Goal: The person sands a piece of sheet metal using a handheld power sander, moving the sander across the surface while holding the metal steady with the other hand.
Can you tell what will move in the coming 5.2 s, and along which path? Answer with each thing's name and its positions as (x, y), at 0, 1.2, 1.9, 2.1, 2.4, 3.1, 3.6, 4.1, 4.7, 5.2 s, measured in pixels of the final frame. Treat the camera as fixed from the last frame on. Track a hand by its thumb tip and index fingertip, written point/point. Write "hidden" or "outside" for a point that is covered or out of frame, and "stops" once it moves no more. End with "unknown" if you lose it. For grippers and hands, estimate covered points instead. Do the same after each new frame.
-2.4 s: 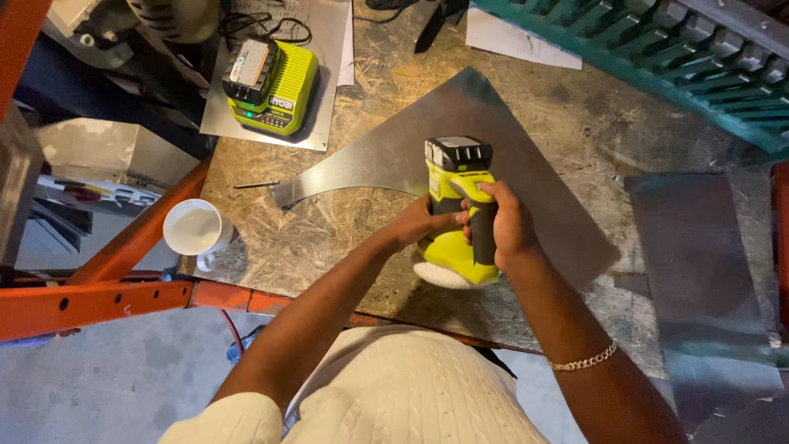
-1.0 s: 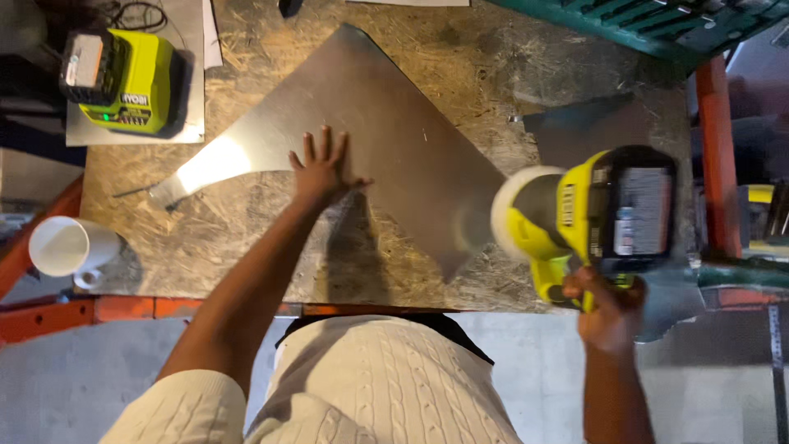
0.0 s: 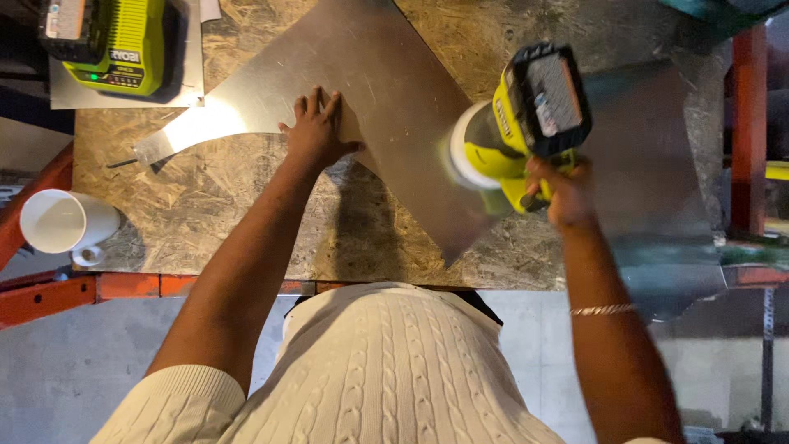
yellow-green Ryobi power sander: (520, 133) (542, 147) (521, 172) (508, 182) (492, 194) (488, 226) (510, 194) (545, 157) (560, 154) (517, 170)
curved cut sheet metal piece: (376, 96) (375, 95) (380, 107) (380, 110) (381, 117) (388, 120) (380, 112) (381, 114) (382, 121) (379, 122)
right hand: (530, 163)/(537, 175) (552, 186)/(557, 195) (532, 219)/(539, 204) (516, 229)/(522, 217) (502, 246)/(510, 236) (494, 283)/(503, 265) (518, 247)/(526, 232) (555, 198)/(565, 205) (568, 193)/(578, 200) (523, 216)/(533, 210)

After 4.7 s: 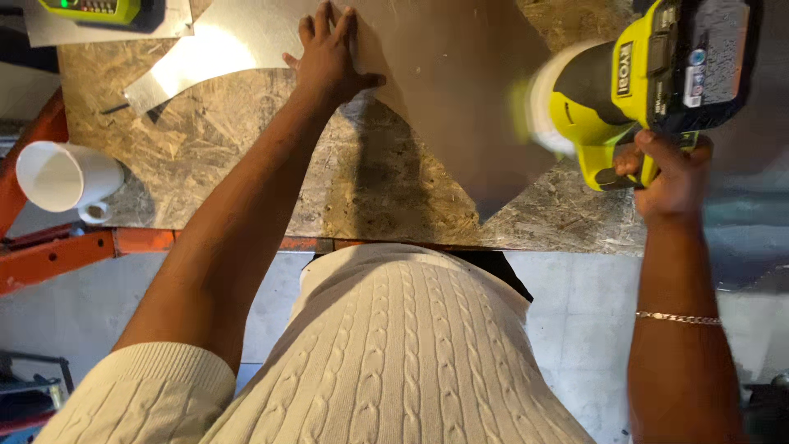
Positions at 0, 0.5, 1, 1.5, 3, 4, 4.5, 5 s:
yellow-green Ryobi power sander: (635, 86) (574, 109) (539, 162) (524, 191) (567, 50) (496, 149) (527, 182) (496, 132)
curved cut sheet metal piece: (404, 47) (402, 48) (400, 48) (398, 48) (389, 36) stops
right hand: (638, 138)/(650, 148) (576, 168)/(589, 161) (540, 222)/(558, 195) (528, 255)/(555, 212) (577, 107)/(590, 96) (505, 210)/(516, 194) (537, 243)/(553, 208) (506, 192)/(516, 193)

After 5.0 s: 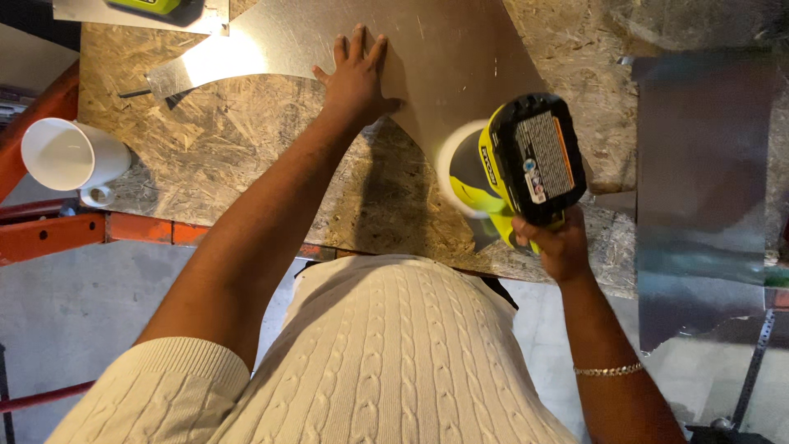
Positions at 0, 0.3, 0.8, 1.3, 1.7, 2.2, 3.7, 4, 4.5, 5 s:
yellow-green Ryobi power sander: (510, 166) (528, 130) (590, 134) (592, 147) (569, 104) (549, 41) outside outside outside outside
curved cut sheet metal piece: (419, 64) (417, 62) (418, 64) (419, 64) (416, 61) (407, 49) (390, 30) (384, 27) stops
right hand: (513, 222)/(522, 224) (532, 186)/(539, 179) (596, 185)/(606, 192) (598, 198)/(606, 207) (576, 153)/(589, 154) (562, 95)/(569, 89) outside outside outside outside/(489, 16)

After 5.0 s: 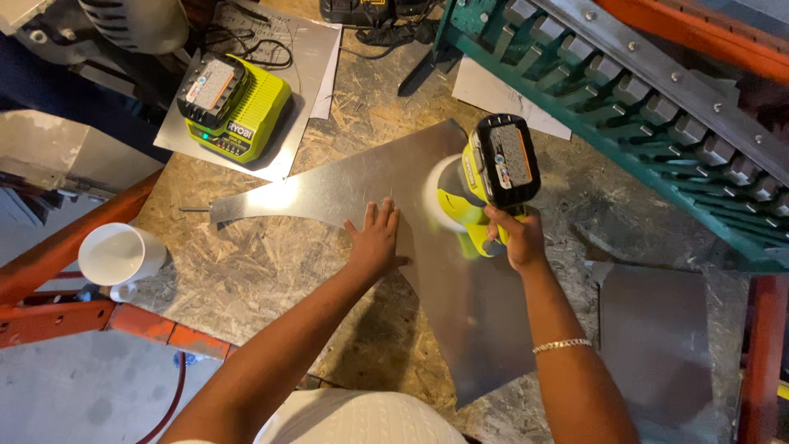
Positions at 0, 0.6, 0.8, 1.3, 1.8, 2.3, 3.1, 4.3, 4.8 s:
yellow-green Ryobi power sander: (486, 179) (519, 243) (529, 261) (535, 277) (494, 215) (473, 163) (469, 117) (479, 158) (449, 130)
right hand: (485, 208)/(488, 219) (517, 278)/(516, 284) (532, 297)/(529, 298) (536, 310)/(533, 312) (494, 245)/(496, 254) (468, 188)/(474, 205) (465, 141)/(471, 158) (475, 183)/(479, 195) (445, 154)/(453, 170)

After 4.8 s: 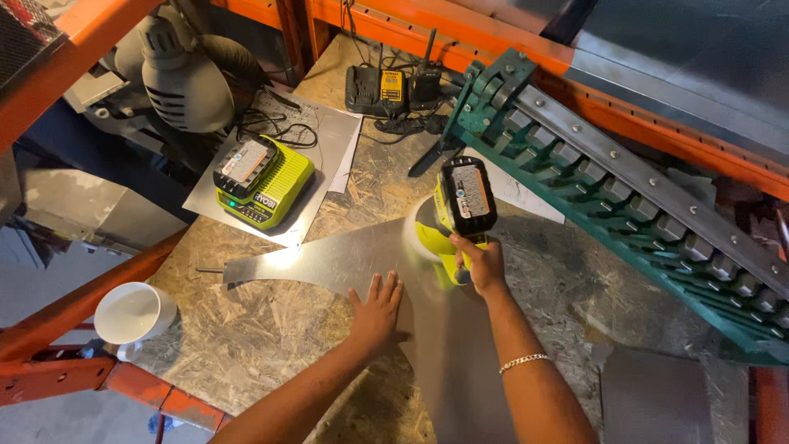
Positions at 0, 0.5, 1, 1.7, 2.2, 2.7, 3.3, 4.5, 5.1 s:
yellow-green Ryobi power sander: (455, 215) (474, 258) (527, 337) (572, 429) (559, 407) (506, 322) (463, 229) (487, 293) (513, 355)
curved cut sheet metal piece: (409, 271) (412, 283) (431, 295) (433, 306) (428, 297) (415, 285) (409, 280) (416, 288) (428, 294)
right hand: (451, 235)/(457, 250) (468, 278)/(474, 301) (523, 359)/(526, 376) outside (559, 442)/outside (506, 348)/(505, 361) (459, 248)/(466, 266) (482, 316)/(487, 337) (512, 391)/(512, 397)

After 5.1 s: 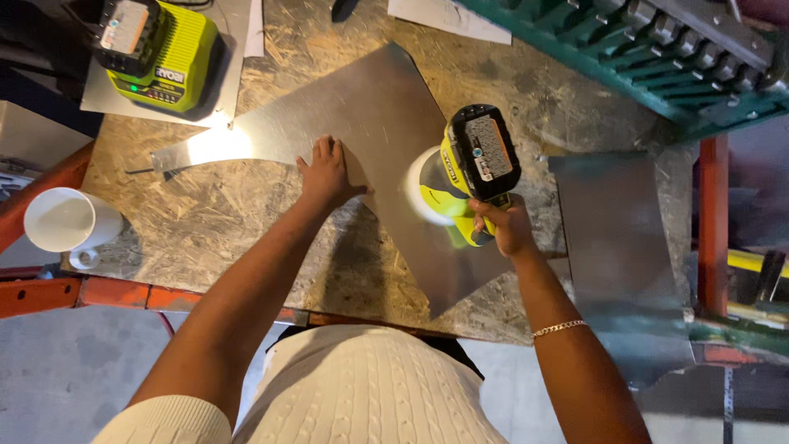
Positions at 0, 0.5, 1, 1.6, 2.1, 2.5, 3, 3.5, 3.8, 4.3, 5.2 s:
yellow-green Ryobi power sander: (466, 170) (509, 224) (509, 257) (467, 187) (418, 123) (384, 75) (344, 41) (362, 74) (388, 104) (434, 158) (475, 230)
curved cut sheet metal piece: (377, 141) (379, 141) (378, 144) (369, 138) (354, 134) (345, 131) (332, 128) (334, 134) (337, 133) (363, 141) (372, 145)
left hand: (367, 194)/(338, 140) (367, 194)/(338, 142) (365, 196)/(335, 143) (365, 195)/(334, 142) (363, 195)/(333, 142) (361, 193)/(334, 142) (360, 193)/(333, 140) (362, 195)/(330, 142) (353, 187)/(333, 146) (347, 180)/(331, 148) (345, 188)/(322, 145)
right hand: (470, 203)/(471, 209) (511, 255)/(515, 262) (514, 296)/(515, 301) (470, 221)/(480, 238) (426, 156)/(437, 172) (389, 101)/(403, 128) (349, 69)/(362, 85) (366, 100)/(380, 121) (391, 128)/(404, 143) (436, 183)/(444, 192) (476, 298)/(485, 274)

